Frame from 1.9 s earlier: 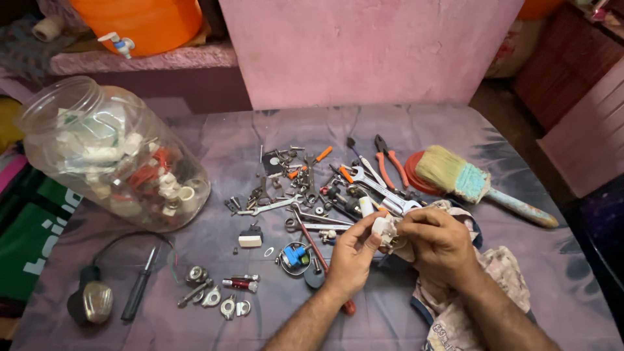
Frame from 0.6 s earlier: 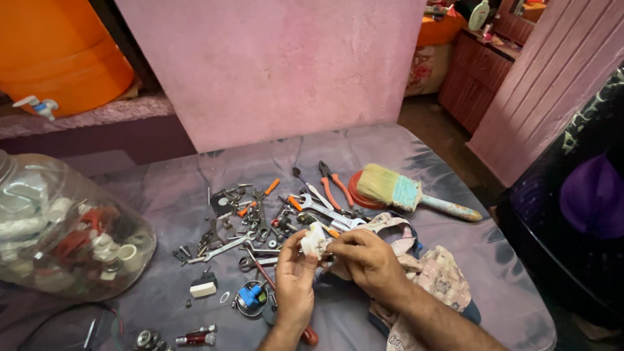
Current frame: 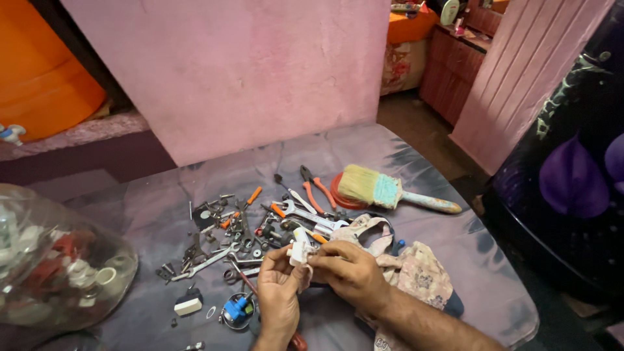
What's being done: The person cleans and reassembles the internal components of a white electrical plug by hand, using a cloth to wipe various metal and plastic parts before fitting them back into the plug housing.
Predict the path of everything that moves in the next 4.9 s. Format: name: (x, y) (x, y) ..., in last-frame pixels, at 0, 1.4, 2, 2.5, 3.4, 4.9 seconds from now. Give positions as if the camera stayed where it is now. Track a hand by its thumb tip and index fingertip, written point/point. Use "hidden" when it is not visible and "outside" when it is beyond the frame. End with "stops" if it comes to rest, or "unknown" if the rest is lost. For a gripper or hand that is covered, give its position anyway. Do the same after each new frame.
white electrical plug adapter: (299, 253) (304, 261) (311, 267) (312, 264) (311, 257) (318, 259)
left hand: (302, 264)/(292, 249) (300, 262)/(302, 257) (310, 267)/(310, 258) (306, 263)/(309, 256) (307, 267)/(303, 246) (311, 269)/(307, 249)
right hand: (321, 272)/(310, 257) (317, 273)/(313, 253) (319, 274)/(318, 255) (320, 273)/(319, 252) (328, 256)/(327, 251) (321, 272)/(316, 249)

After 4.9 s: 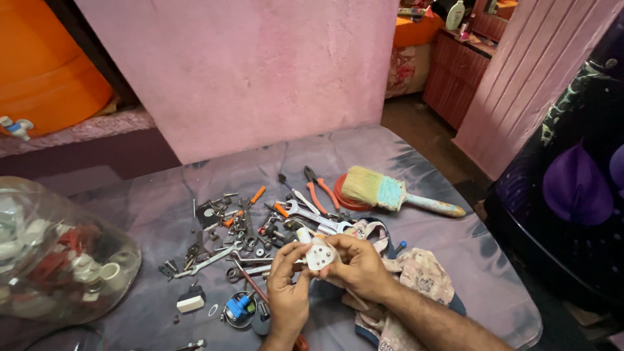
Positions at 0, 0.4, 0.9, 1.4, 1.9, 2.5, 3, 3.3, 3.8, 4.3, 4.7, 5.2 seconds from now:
white electrical plug adapter: (320, 256) (318, 255) (317, 254) (313, 254) (304, 250) (305, 256) (314, 254) (313, 255) (309, 256) (305, 254) (304, 253) (311, 258)
left hand: (313, 266)/(310, 246) (314, 267)/(309, 245) (313, 267)/(307, 243) (316, 269)/(303, 252) (310, 262)/(301, 245) (299, 261)/(309, 259) (313, 266)/(306, 246) (314, 265)/(305, 245) (309, 266)/(300, 247) (307, 265)/(298, 246) (309, 264)/(296, 247) (315, 268)/(303, 251)
right hand: (323, 270)/(318, 247) (319, 271)/(314, 245) (320, 270)/(317, 245) (323, 263)/(319, 240) (314, 280)/(312, 244) (314, 278)/(308, 252) (326, 265)/(317, 237) (329, 264)/(322, 246) (325, 263)/(322, 246) (318, 264)/(319, 246) (322, 257)/(319, 244) (325, 253)/(326, 243)

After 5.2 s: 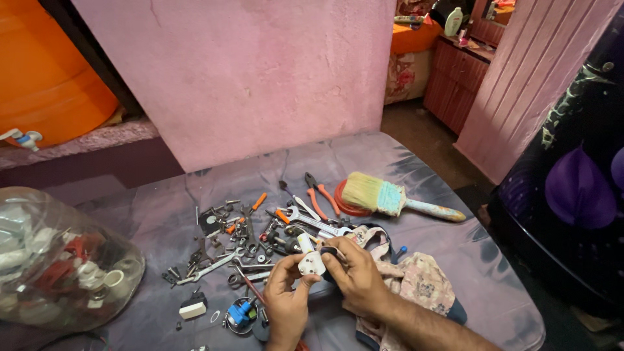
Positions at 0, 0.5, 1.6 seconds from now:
left hand: (316, 274)/(303, 257) (302, 267)/(296, 252) (287, 265)/(295, 253)

